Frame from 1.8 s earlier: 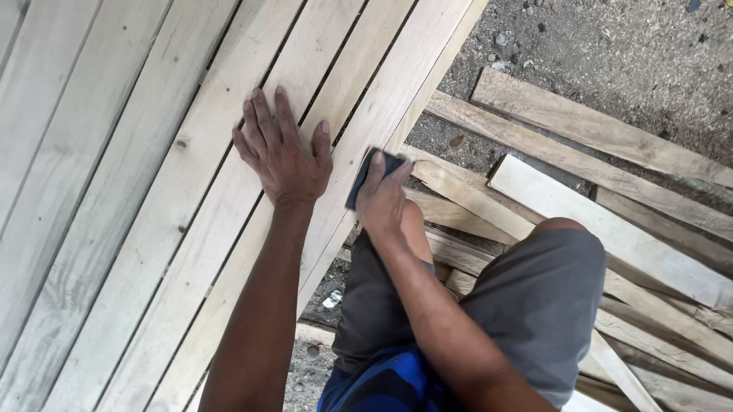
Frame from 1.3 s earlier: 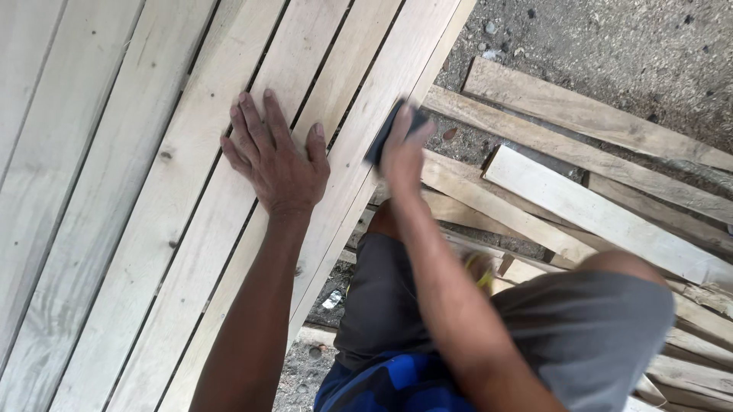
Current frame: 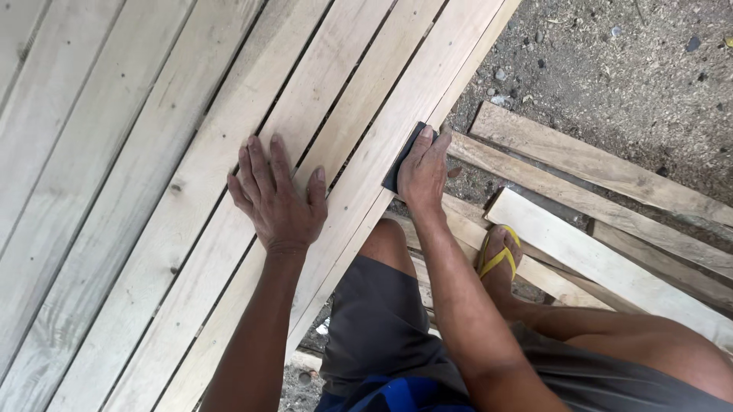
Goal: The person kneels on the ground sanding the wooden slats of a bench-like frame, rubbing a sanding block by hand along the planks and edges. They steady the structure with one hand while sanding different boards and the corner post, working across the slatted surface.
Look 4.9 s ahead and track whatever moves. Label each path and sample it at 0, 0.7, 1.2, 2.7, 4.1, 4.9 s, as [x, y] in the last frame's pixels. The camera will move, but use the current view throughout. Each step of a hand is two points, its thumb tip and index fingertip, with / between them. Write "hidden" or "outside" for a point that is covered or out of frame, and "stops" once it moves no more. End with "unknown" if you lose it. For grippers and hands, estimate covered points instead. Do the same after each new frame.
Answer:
dark sanding block: [408, 158] [411, 140] [464, 45] [400, 151] [422, 124] [408, 151]
left hand: [319, 171]/[272, 139] [316, 173]/[270, 140] [316, 170]/[269, 136] [313, 170]/[266, 137] [395, 98]/[342, 51] [395, 101]/[342, 52]
right hand: [427, 127]/[439, 122] [431, 117]/[438, 116] [495, 16]/[497, 27] [420, 125]/[437, 125] [456, 96]/[457, 80] [444, 102]/[432, 105]

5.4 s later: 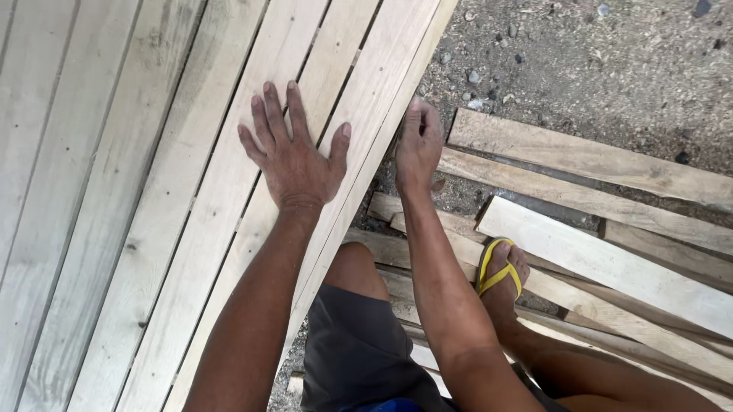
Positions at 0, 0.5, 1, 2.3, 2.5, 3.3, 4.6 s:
dark sanding block: [404, 133] [427, 130] hidden hidden hidden hidden hidden
right hand: [412, 101]/[404, 109] [435, 124]/[436, 105] [442, 50]/[425, 69] [426, 80]/[409, 95] [434, 69]/[418, 86] [438, 55]/[416, 64] [426, 66]/[409, 89]

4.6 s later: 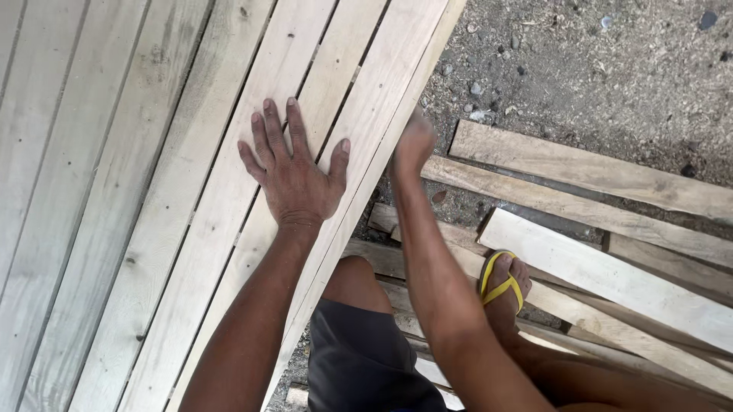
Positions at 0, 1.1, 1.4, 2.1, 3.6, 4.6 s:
right hand: [427, 77]/[410, 99] [442, 64]/[424, 91] [440, 66]/[423, 83] [427, 84]/[410, 116] [431, 76]/[410, 93] [438, 87]/[424, 90]

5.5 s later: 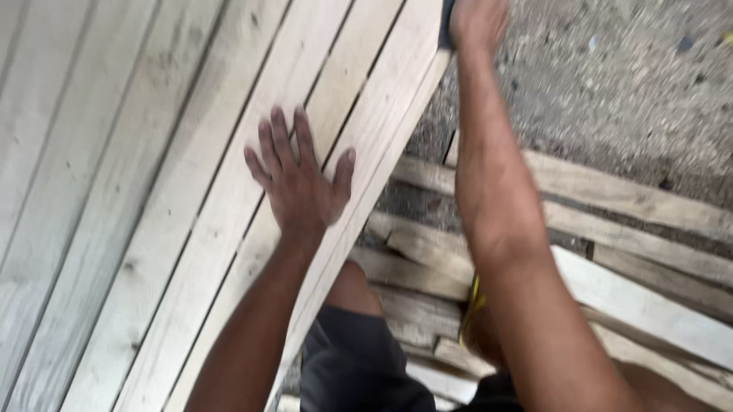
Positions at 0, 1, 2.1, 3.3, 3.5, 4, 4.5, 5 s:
dark sanding block: [449, 23] outside [429, 51] [458, 5] [455, 6] [454, 24] [457, 21] [446, 23]
left hand: [349, 151]/[294, 110] [348, 154]/[293, 116] [331, 160]/[279, 123] [461, 13]/outside [466, 11]/outside [477, 7]/outside [475, 11]/outside [461, 21]/outside
right hand: outside outside outside/[454, 12] [449, 10]/outside outside [448, 23]/outside [455, 15]/outside [439, 36]/[466, 1]

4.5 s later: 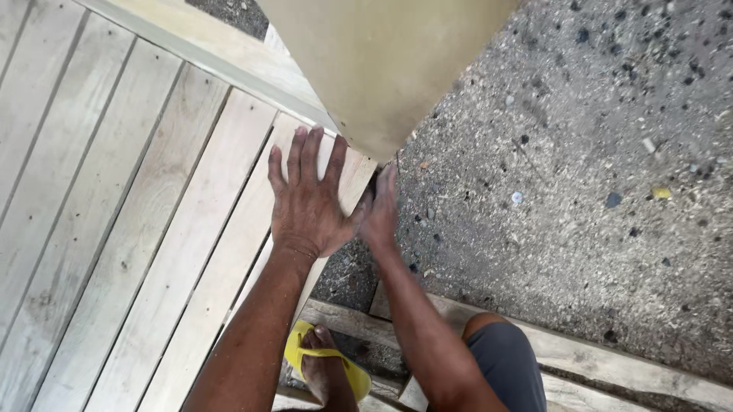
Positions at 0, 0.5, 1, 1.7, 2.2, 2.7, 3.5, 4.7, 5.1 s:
dark sanding block: [374, 181] [371, 174] [377, 163] [368, 183] [374, 176] [370, 185] [365, 190] [372, 180] [367, 190]
left hand: [366, 204]/[336, 137] [355, 209]/[324, 142] [352, 215]/[323, 145] [358, 214]/[326, 143] [358, 215]/[326, 146] [356, 217]/[328, 144] [359, 216]/[327, 147] [352, 222]/[322, 153] [348, 227]/[321, 153]
right hand: [370, 177]/[395, 149] [364, 186]/[390, 153] [363, 189]/[391, 150] [368, 186]/[397, 140] [360, 176]/[403, 144] [356, 181]/[402, 144] [359, 191]/[394, 152] [365, 196]/[387, 160] [361, 191]/[390, 154]

